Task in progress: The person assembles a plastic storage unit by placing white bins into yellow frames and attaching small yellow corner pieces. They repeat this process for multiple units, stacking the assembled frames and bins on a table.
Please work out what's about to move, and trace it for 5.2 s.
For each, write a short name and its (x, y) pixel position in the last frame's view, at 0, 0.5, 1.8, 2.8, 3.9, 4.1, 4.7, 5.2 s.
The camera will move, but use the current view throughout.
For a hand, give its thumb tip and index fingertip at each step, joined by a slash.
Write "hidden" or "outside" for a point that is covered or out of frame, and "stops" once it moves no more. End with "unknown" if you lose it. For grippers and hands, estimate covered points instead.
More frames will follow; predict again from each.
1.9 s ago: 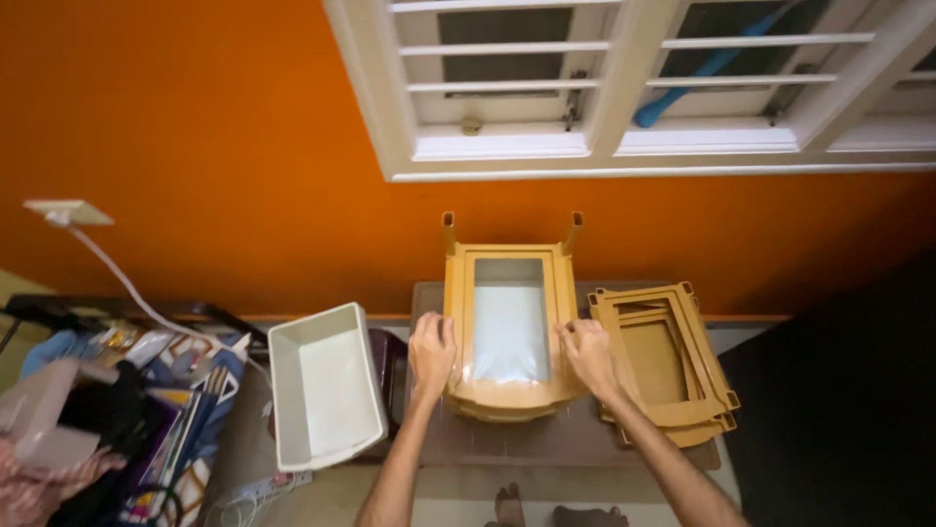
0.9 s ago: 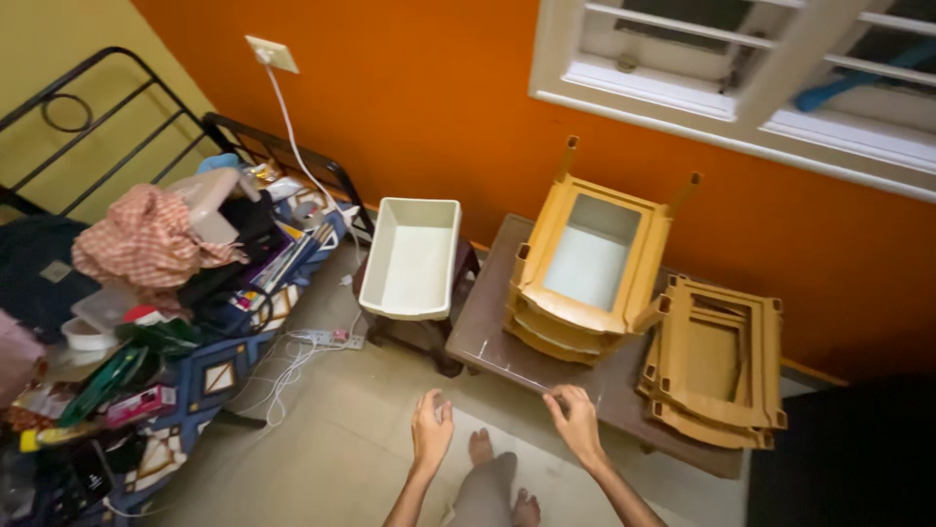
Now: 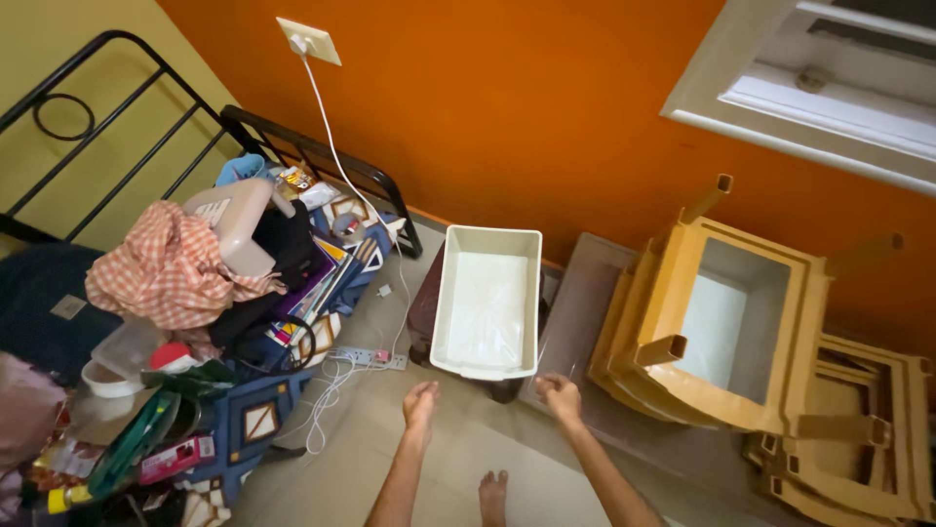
white plastic bin: (487, 302) (482, 306) (520, 257) (816, 355) (728, 355) (731, 348) (756, 318) (762, 310)
left hand: (438, 377)/(433, 376) (442, 359)/(433, 356) (450, 359)/(441, 342) (670, 418)/(664, 402) (625, 394)/(620, 383) (628, 387)/(620, 376) (659, 365)/(605, 335) (668, 356)/(615, 326)
right hand: (535, 376)/(542, 376) (522, 369)/(529, 374) (582, 361)/(588, 359) (856, 496)/(858, 497) (776, 454)/(768, 454) (778, 448)/(771, 446) (802, 418)/(826, 432) (803, 408)/(833, 421)

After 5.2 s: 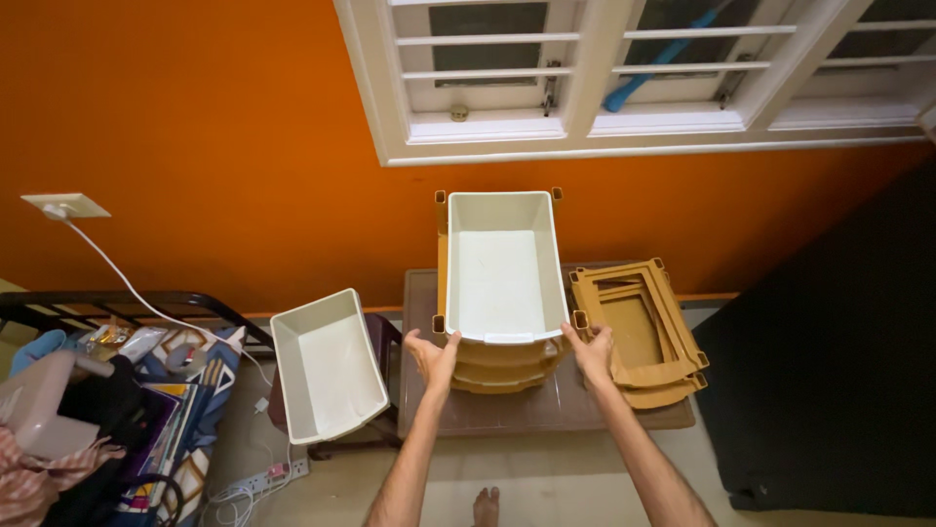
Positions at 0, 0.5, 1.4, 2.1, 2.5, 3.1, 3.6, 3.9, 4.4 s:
yellow plastic frame: (636, 324) (636, 324) (636, 324) (651, 328) (649, 334) (645, 337) (641, 330) (662, 315) (678, 273)
left hand: (459, 333)/(414, 328) (447, 383)/(403, 380) (553, 413)/(550, 416) (622, 393)/(612, 408) (631, 385)/(619, 388) (629, 388)/(613, 389) (611, 382)/(599, 376) (628, 369)/(607, 365) (636, 358)/(615, 342)
right hand: (563, 325)/(592, 324) (576, 353)/(604, 347) (668, 425)/(672, 426) (697, 374)/(701, 378) (700, 362)/(710, 361) (693, 372)/(701, 366) (695, 373)/(698, 362) (719, 368)/(722, 354) (755, 342)/(754, 328)

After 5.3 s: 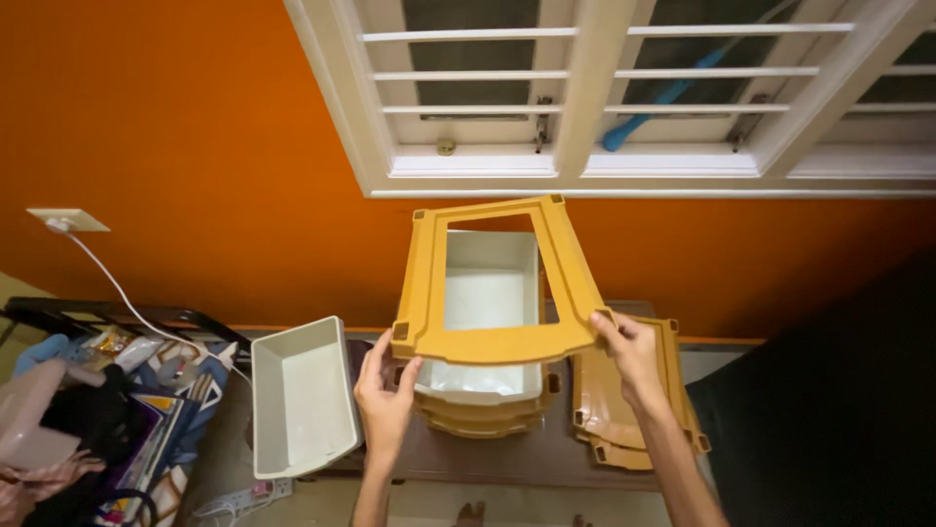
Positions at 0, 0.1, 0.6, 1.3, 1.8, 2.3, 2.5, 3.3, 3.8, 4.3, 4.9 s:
yellow plastic frame: (494, 275) (485, 269) (485, 242) (490, 251) (486, 277) (485, 308) stops
left hand: (417, 359)/(392, 328) (406, 344)/(382, 314) (396, 283)/(377, 255) (394, 281)/(378, 252) (392, 321)/(385, 297) (406, 385)/(398, 359) (407, 383)/(398, 366) (407, 373)/(403, 365) (412, 338)/(408, 365) stops
right hand: (595, 320)/(592, 324) (588, 302)/(585, 315) (596, 232)/(588, 253) (599, 237)/(591, 265) (587, 304)/(585, 322) (567, 366)/(569, 367) (563, 376)/(564, 377) (566, 377)/(567, 381) (583, 348)/(583, 386) (569, 344)/(572, 383) (568, 345)/(574, 378)

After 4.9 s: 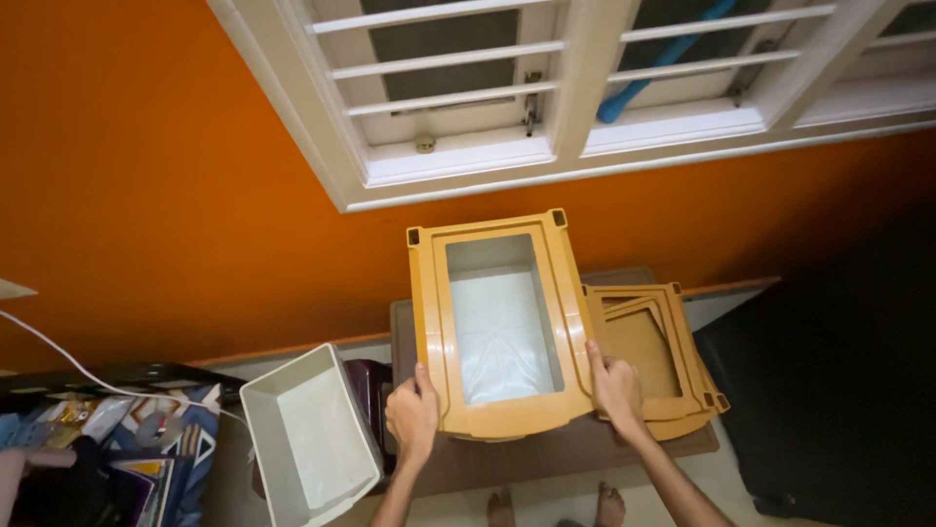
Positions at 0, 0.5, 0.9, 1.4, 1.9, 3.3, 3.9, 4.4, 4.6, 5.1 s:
left hand: (419, 364)/(426, 390) (416, 355)/(418, 372) (424, 260)/(406, 265) (422, 218)/(414, 231) (429, 221)/(422, 231) (423, 346)/(400, 348) (418, 372)/(431, 404) (422, 367)/(434, 399) (425, 363)/(436, 390) (447, 249)/(421, 242)
right hand: (591, 342)/(598, 372) (590, 338)/(596, 348) (570, 247)/(583, 246) (539, 199)/(551, 213) (539, 209)/(547, 216) (588, 312)/(598, 303) (589, 341)/(593, 364) (585, 335)/(596, 356) (584, 329)/(598, 360) (562, 238)/(574, 235)

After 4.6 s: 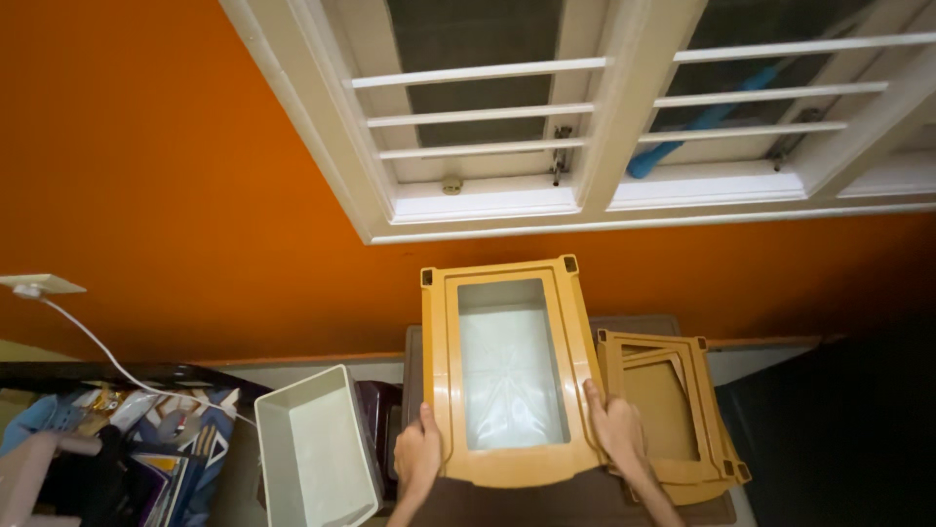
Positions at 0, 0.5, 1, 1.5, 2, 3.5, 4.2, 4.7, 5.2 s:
yellow plastic frame: (512, 367) (516, 374) (505, 360) (507, 361) (527, 466) stops
white plastic bin: (317, 449) (317, 449) (317, 449) (317, 449) (317, 449) (317, 449) (315, 466) (299, 467) (266, 416)
left hand: (424, 405)/(433, 432) (457, 293)/(433, 281) (440, 264)/(428, 272) (444, 248)/(436, 253) (408, 439)/(390, 427) outside outside outside outside
right hand: (589, 387)/(602, 420) (574, 294)/(587, 290) (535, 243)/(558, 268) (551, 237)/(562, 248) (528, 414)/(540, 395) outside/(388, 518) (380, 516)/(391, 516) (367, 509)/(371, 502) (369, 483)/(374, 475)

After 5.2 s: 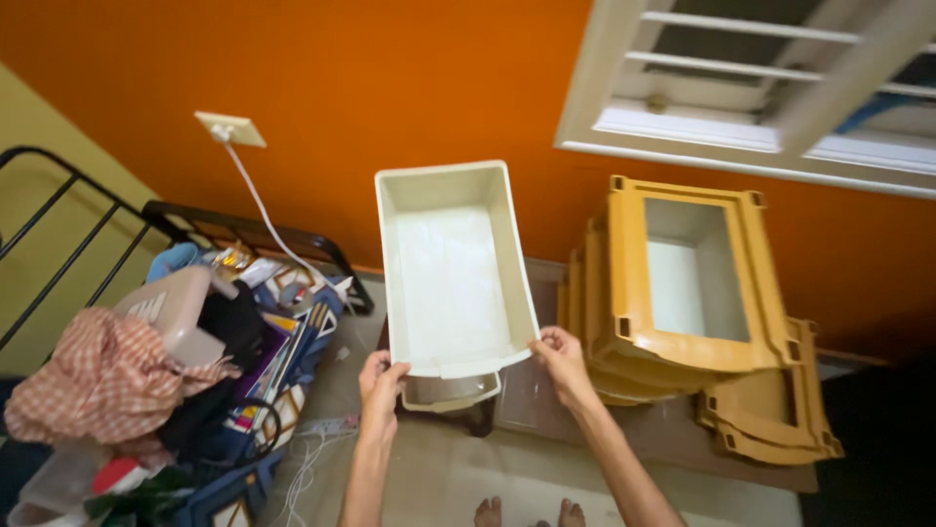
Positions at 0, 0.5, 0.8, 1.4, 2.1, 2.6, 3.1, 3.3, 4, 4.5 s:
white plastic bin: (455, 269) (698, 187) (767, 225) (742, 249) (757, 252) (786, 255) stops
left hand: (406, 365)/(400, 359) (597, 286)/(588, 278) (665, 300)/(654, 294) (653, 311)/(644, 309) (643, 302)/(629, 300) (593, 334)/(585, 328) (591, 334)/(587, 326) (598, 334)/(595, 329) (600, 291)/(586, 316) (606, 291)/(598, 321)
right hand: (533, 344)/(536, 340) (779, 304)/(783, 303) (847, 328)/(850, 331) (809, 323)/(805, 325) (812, 321)/(802, 327) (785, 348)/(778, 348) (759, 351)/(768, 356) (765, 359)/(770, 365) (786, 325)/(757, 331) (795, 319)/(779, 335)

